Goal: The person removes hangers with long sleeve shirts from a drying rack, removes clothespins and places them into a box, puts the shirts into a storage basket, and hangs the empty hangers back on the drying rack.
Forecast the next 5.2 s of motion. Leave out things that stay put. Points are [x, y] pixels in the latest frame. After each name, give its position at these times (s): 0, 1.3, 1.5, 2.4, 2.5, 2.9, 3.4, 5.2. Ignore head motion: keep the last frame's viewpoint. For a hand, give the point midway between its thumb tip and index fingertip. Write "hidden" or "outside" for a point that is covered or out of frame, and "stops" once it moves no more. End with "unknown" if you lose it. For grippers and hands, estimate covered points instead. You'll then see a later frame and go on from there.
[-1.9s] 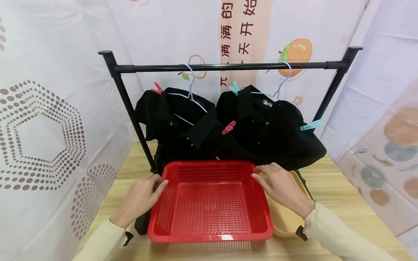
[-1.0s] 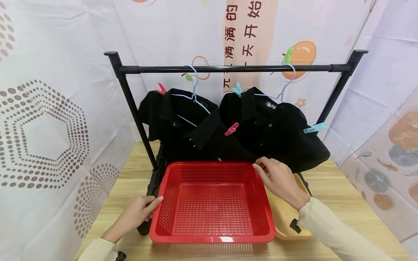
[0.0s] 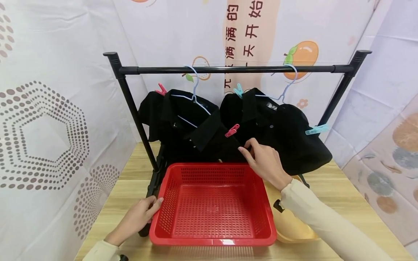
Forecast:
black long sleeve shirt: [189, 136] [196, 136] [200, 129] [212, 138] [214, 139] [214, 146] [214, 157] [201, 189]
light blue wire hanger: [195, 100] [196, 96] [207, 85] [222, 99] [223, 101] [220, 113] [216, 126] [209, 173]
red clothespin: [233, 130] [243, 119] [254, 113] [274, 125] [275, 126] [275, 135] [271, 146] [257, 187]
red clothespin: [161, 90] [158, 97] [166, 83] [177, 103] [177, 105] [171, 121] [169, 137] [165, 189]
right hand: [242, 151] [247, 132] [255, 127] [277, 136] [277, 138] [279, 149] [276, 160] [262, 201]

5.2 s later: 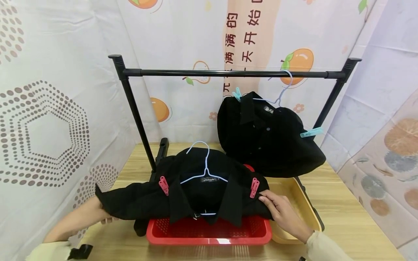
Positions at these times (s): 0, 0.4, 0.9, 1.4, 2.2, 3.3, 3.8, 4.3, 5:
red clothespin: [254, 188] [254, 191] [254, 191] [254, 191] [254, 191] [253, 192] [254, 191] [254, 184] [260, 181]
right hand: [259, 202] [259, 205] [258, 205] [258, 205] [259, 204] [253, 193] [257, 190] [258, 184] [263, 182]

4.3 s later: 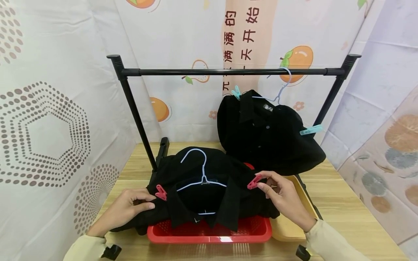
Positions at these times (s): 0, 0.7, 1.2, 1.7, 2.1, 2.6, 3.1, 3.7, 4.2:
red clothespin: [254, 182] [260, 179] [266, 178] [276, 179] [284, 179] [291, 181] [292, 186] [292, 193] [291, 197]
right hand: [258, 183] [263, 180] [269, 179] [279, 179] [285, 181] [293, 183] [291, 190] [292, 195] [292, 201]

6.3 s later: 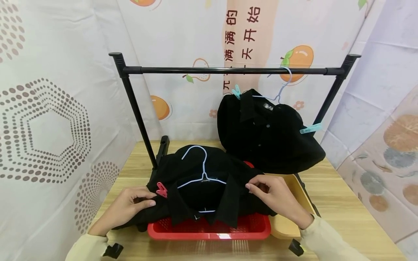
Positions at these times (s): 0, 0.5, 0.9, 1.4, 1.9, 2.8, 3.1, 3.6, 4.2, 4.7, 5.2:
red clothespin: [162, 190] [162, 190] [162, 190] [162, 190] [162, 190] [162, 190] [163, 191] [164, 193] [163, 188] [163, 184] [171, 186]
right hand: [248, 190] [232, 190] [219, 190] [202, 190] [179, 191] [154, 195] [153, 197] [155, 198] [154, 194] [156, 189] [165, 187]

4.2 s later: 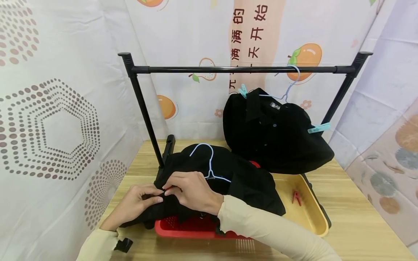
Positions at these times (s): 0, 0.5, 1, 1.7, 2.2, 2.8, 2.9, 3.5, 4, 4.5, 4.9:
black long sleeve shirt: [215, 182] [215, 181] [216, 181] [212, 183] [209, 186] stops
red clothespin: [170, 186] [170, 183] [178, 184] [187, 185] [194, 184] [201, 183] [203, 183] [212, 181] [221, 181] [230, 181] [238, 179]
right hand: [161, 192] [163, 188] [172, 185] [182, 185] [189, 184] [197, 184] [199, 183] [209, 181] [220, 180] [230, 180] [241, 178]

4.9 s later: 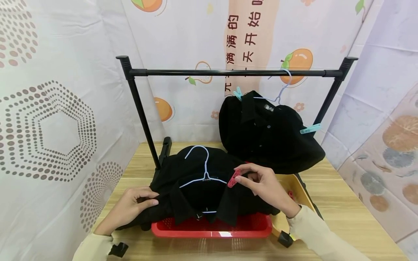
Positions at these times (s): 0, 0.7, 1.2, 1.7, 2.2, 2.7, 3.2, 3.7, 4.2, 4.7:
red clothespin: [234, 179] [244, 178] [252, 178] [260, 176] [269, 180] [275, 183] [281, 190] [285, 196] [289, 206] [292, 210]
right hand: [236, 177] [247, 176] [255, 176] [264, 175] [274, 177] [277, 181] [282, 186] [284, 195] [285, 204] [288, 210]

